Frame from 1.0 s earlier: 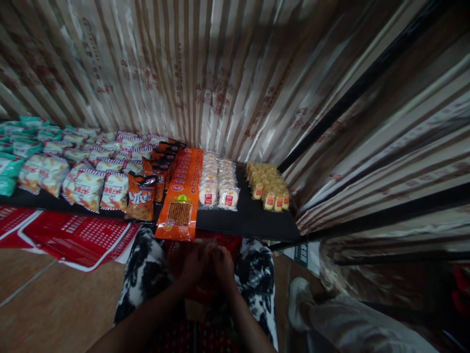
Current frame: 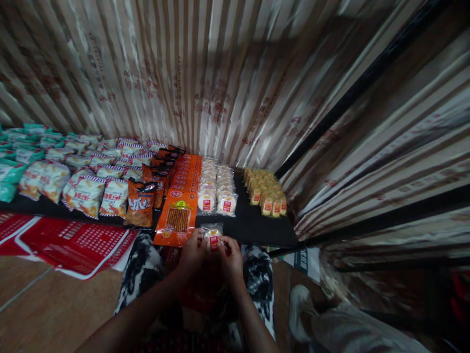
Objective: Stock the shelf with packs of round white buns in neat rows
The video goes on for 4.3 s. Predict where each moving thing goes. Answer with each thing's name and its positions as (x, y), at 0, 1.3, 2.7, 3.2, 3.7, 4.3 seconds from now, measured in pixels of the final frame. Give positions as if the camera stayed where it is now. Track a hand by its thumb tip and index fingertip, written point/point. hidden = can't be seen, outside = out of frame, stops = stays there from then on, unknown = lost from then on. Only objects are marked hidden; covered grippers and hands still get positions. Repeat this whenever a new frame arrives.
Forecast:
white bun pack with red label: (212, 239) (211, 217) (208, 209) (207, 209) (207, 206) (208, 204)
left hand: (206, 238)/(207, 232) (203, 222)/(204, 211) (203, 224)/(206, 217) (206, 220)/(206, 215) (205, 218)/(206, 209) (205, 219)/(207, 210)
right hand: (221, 243)/(219, 241) (219, 221)/(217, 216) (214, 214)/(212, 210) (214, 216)/(212, 208) stops

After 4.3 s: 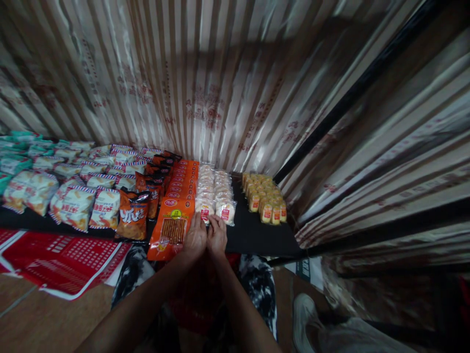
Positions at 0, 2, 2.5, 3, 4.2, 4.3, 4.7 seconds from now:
white bun pack with red label: hidden hidden hidden (196, 277) (213, 258) (212, 254) (213, 244)

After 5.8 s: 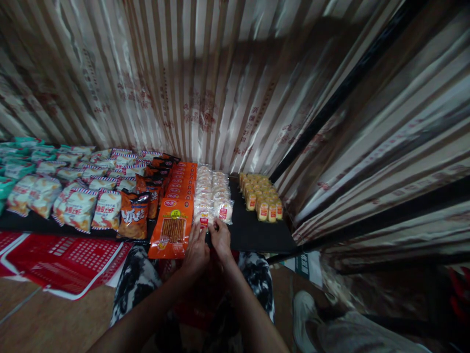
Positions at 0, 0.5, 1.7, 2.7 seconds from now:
left hand: (203, 246)/(205, 228) (205, 243)/(206, 227) (207, 240)/(210, 229) (192, 282)/(199, 266)
right hand: (211, 224)/(211, 221) (211, 225)/(212, 219) (211, 231)/(207, 229) (203, 268)/(196, 256)

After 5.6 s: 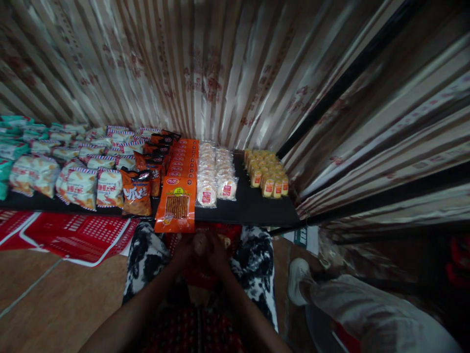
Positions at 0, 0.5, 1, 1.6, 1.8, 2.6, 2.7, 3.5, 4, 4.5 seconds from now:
white bun pack with red label: (201, 243) (206, 245) (214, 236) (225, 225) (228, 221) (232, 202) (231, 201) (228, 194) stops
left hand: (195, 243)/(199, 238) (202, 240)/(205, 240) (199, 232)/(208, 236) (218, 226)/(220, 227) (219, 219)/(222, 220) (221, 215)/(224, 203) stops
right hand: (210, 247)/(205, 232) (216, 249)/(206, 238) (222, 237)/(217, 233) (231, 228)/(227, 226) (234, 222)/(231, 221) (237, 204)/(237, 207) (237, 203)/(236, 206) (233, 199)/(235, 197) (230, 201)/(236, 190) (229, 200)/(234, 188)

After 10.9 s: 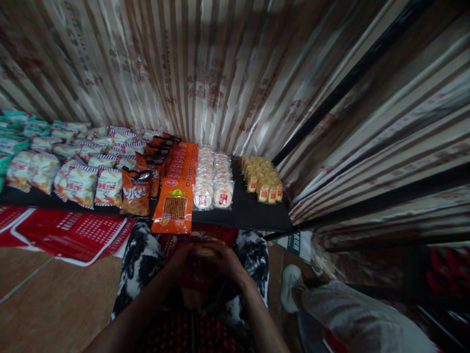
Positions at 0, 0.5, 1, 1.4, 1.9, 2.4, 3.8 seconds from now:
white bun pack with red label: (204, 251) (207, 246) (212, 242) (215, 242) (216, 234) (219, 224) (205, 205)
right hand: (210, 257)/(202, 246) (210, 250)/(206, 241) (215, 242)/(213, 249) (220, 237)/(214, 240) (223, 234)/(217, 233) (224, 225)/(222, 224) (212, 205)/(212, 206)

